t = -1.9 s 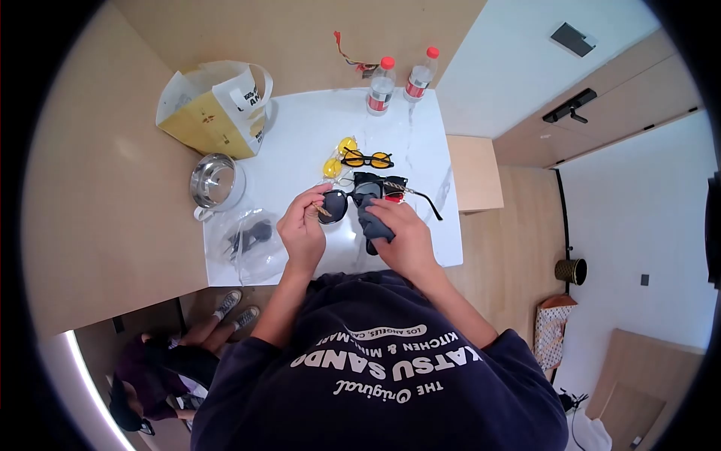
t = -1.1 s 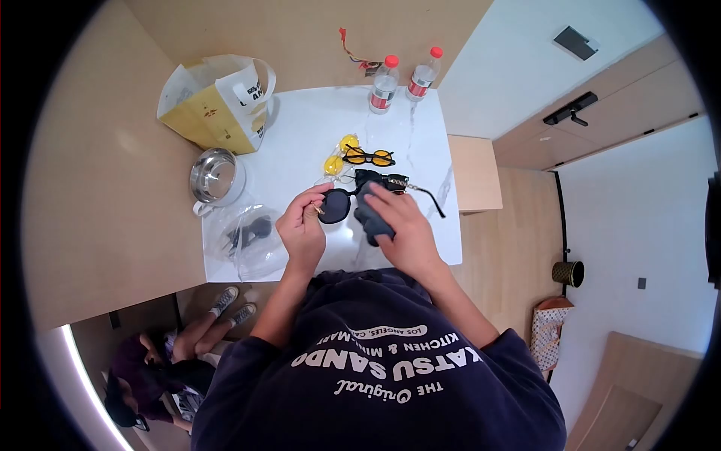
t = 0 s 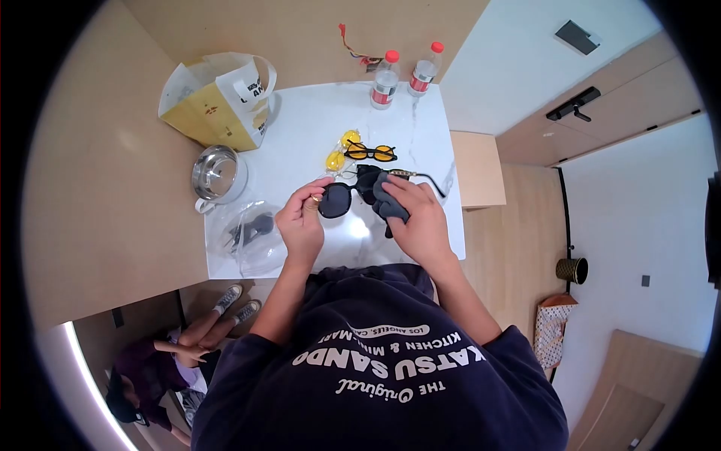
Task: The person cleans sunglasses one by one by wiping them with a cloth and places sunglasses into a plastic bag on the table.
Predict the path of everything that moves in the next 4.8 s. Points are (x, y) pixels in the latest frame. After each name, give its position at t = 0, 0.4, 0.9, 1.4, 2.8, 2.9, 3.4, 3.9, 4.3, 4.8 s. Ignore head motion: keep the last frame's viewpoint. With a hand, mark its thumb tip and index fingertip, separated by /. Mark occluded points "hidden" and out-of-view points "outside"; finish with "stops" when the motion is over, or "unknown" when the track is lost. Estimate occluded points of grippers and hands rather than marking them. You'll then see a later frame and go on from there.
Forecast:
black sunglasses with gold chain arms: (354, 191) (350, 191) (355, 191) (367, 192) (360, 197) (364, 189) (368, 199) (360, 201) (359, 200) (359, 192)
dark gray cleaning cloth: (388, 202) (387, 206) (389, 201) (358, 220) (355, 221) (358, 214) (354, 230) (355, 226) (357, 223) (362, 214)
left hand: (314, 192)/(321, 188) (312, 192)/(319, 188) (319, 191)/(324, 188) (339, 199)/(341, 195) stops
right hand: (395, 217)/(386, 189) (396, 219)/(385, 191) (396, 221)/(389, 189) (364, 238)/(351, 211) (366, 242)/(351, 215) (371, 231)/(360, 203) (363, 243)/(347, 213) (366, 243)/(352, 216) (368, 239)/(355, 213) (374, 230)/(361, 207)

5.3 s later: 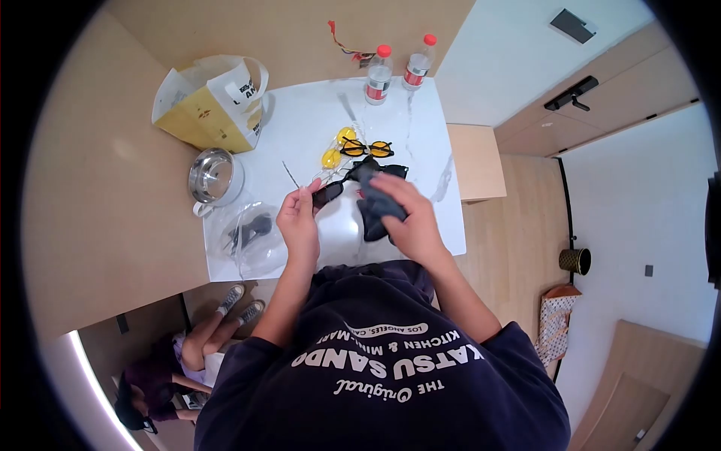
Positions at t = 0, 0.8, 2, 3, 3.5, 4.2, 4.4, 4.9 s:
black sunglasses with gold chain arms: (344, 183) (353, 184) (351, 182) (372, 187) (369, 188) (372, 171) (382, 168) (379, 168)
dark gray cleaning cloth: (379, 202) (373, 191) (371, 195) (395, 178) (386, 184) (359, 193) (355, 195) (352, 196)
left hand: (304, 187)/(313, 188) (333, 196)/(347, 196) (332, 197)/(347, 198) (337, 199)/(351, 198) (338, 197)/(351, 195) (334, 196)/(346, 197) stops
right hand: (389, 217)/(375, 182) (386, 212)/(369, 183) (388, 216)/(370, 188) (401, 202)/(393, 170) (395, 207)/(383, 178) (374, 216)/(360, 191) (369, 219)/(353, 194) (371, 220)/(353, 196)

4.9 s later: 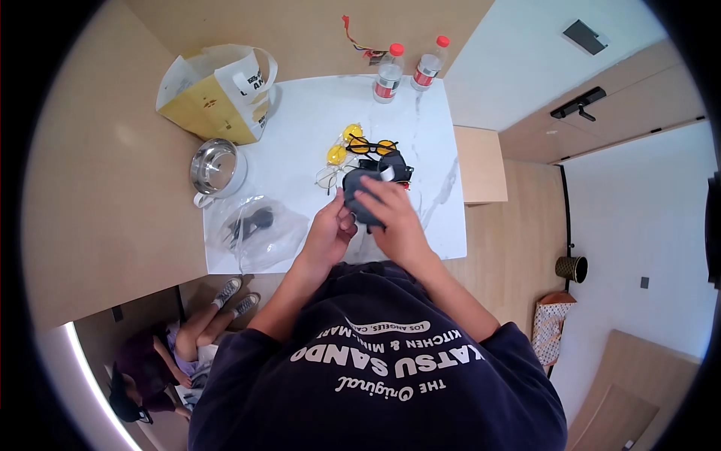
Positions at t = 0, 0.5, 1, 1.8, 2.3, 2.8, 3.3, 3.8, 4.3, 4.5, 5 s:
black sunglasses with gold chain arms: (386, 168) (386, 170) (387, 170) (386, 172) (387, 168) (364, 164) (407, 215) (407, 217) (326, 253) (292, 278) (263, 254)
dark gray cleaning cloth: (363, 196) (362, 199) (372, 192) (356, 206) (371, 191) (390, 221) (401, 245) stops
left hand: (337, 191)/(349, 198) (337, 191)/(352, 196) (342, 191)/(353, 198) (338, 195)/(347, 198) (341, 193)/(353, 199) (325, 186)/(335, 190) (365, 203)/(367, 214) (367, 208)/(374, 205) (305, 257)/(313, 261) (278, 288)/(285, 287) (271, 264)/(276, 254)
right hand: (377, 220)/(361, 195) (375, 225)/(358, 198) (381, 217)/(370, 190) (368, 227)/(349, 204) (378, 217)/(366, 188) (392, 230)/(394, 210) (441, 173)/(420, 183) (428, 187)/(423, 181) (391, 209)/(384, 205) (381, 212)/(375, 208) (376, 216)/(372, 212)

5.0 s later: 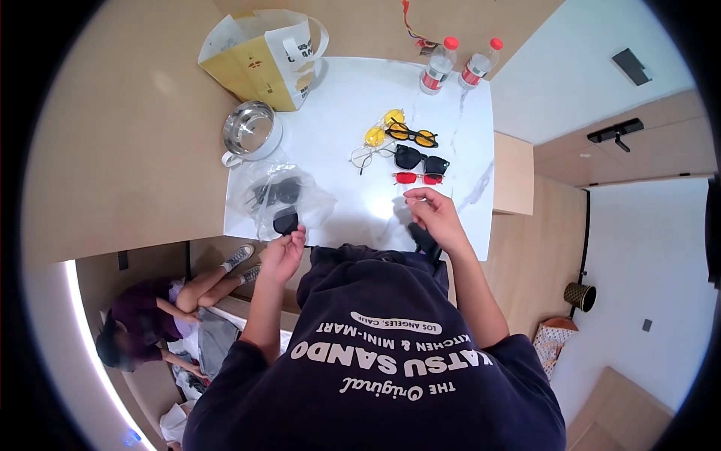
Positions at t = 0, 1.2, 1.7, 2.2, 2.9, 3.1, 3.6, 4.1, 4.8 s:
black sunglasses with gold chain arms: (286, 221) (290, 191) stops
dark gray cleaning cloth: (422, 237) (422, 237) (422, 237) (422, 237) (422, 237) (422, 237) (422, 237) (421, 222) (415, 199)
red-lens sunglasses: (419, 178) (416, 181) (424, 170) (431, 189) (415, 201) (423, 204) (420, 192) (386, 171) (393, 181)
left hand: (291, 234)/(298, 224) (362, 213)/(367, 216) (392, 198)/(395, 199) (400, 200)/(405, 202) (379, 191)/(383, 189) (383, 198)/(386, 197) (379, 182)/(381, 179) (344, 165)/(346, 163) (349, 175)/(354, 173)
right hand: (409, 201)/(405, 197) (423, 185)/(420, 180) (427, 179)/(429, 180) (430, 187)/(431, 184) (440, 198)/(440, 203) (468, 192)/(463, 201) (463, 189)/(458, 186) (421, 238)/(421, 213) (415, 220)/(417, 185)

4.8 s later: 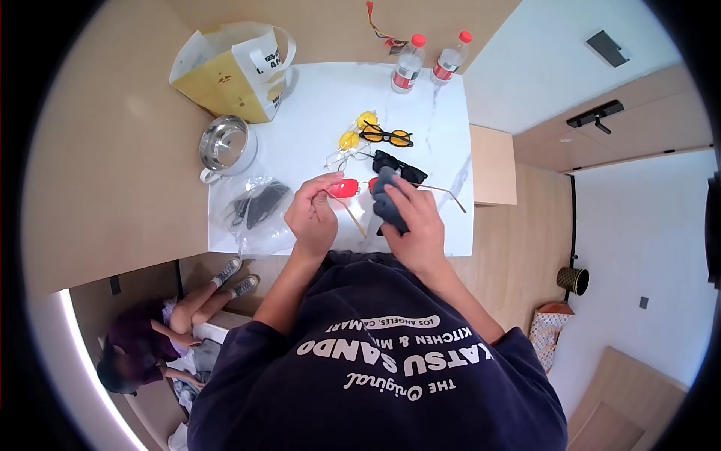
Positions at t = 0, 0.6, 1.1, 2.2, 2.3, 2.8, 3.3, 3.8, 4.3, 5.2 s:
dark gray cleaning cloth: (388, 202) (373, 203) (375, 200) (382, 199) (383, 203) (362, 209) (365, 207) (355, 214) (364, 207) (367, 208)
red-lens sunglasses: (363, 186) (351, 181) (355, 184) (362, 185) (361, 185) (376, 181) (371, 184) (369, 189) (380, 185) (372, 191)
left hand: (320, 184)/(325, 181) (309, 179)/(313, 178) (315, 182)/(319, 182) (323, 184)/(326, 181) (324, 180)/(325, 178) (339, 185)/(341, 183) (340, 185)/(342, 183) (334, 183)/(336, 181) (342, 186)/(344, 186) (340, 185)/(342, 185)
right hand: (391, 223)/(389, 188) (378, 228)/(372, 193) (381, 223)/(375, 189) (390, 219)/(386, 184) (386, 225)/(382, 189) (368, 231)/(360, 195) (375, 229)/(363, 193) (366, 239)/(351, 207) (370, 229)/(360, 197) (375, 230)/(363, 202)

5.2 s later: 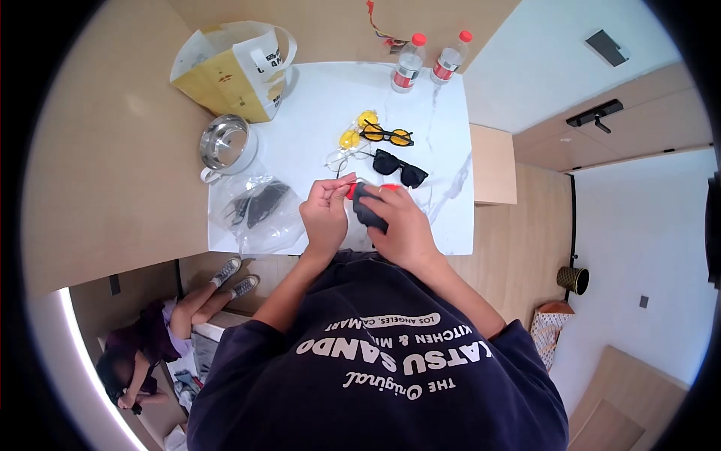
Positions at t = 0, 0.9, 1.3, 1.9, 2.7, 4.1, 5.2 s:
dark gray cleaning cloth: (368, 206) (424, 180) (406, 181) (412, 176) (406, 185) (387, 189) (383, 193)
red-lens sunglasses: (373, 189) (384, 179) (383, 176) (388, 175) (390, 176) (383, 172) (383, 172)
left hand: (341, 184)/(343, 183) (346, 184)/(359, 185) stops
right hand: (376, 229)/(364, 200) (428, 198)/(426, 167) (411, 201)/(403, 172) (418, 198)/(410, 168) (413, 205)/(403, 177) (397, 206)/(384, 178) (392, 212)/(380, 183)

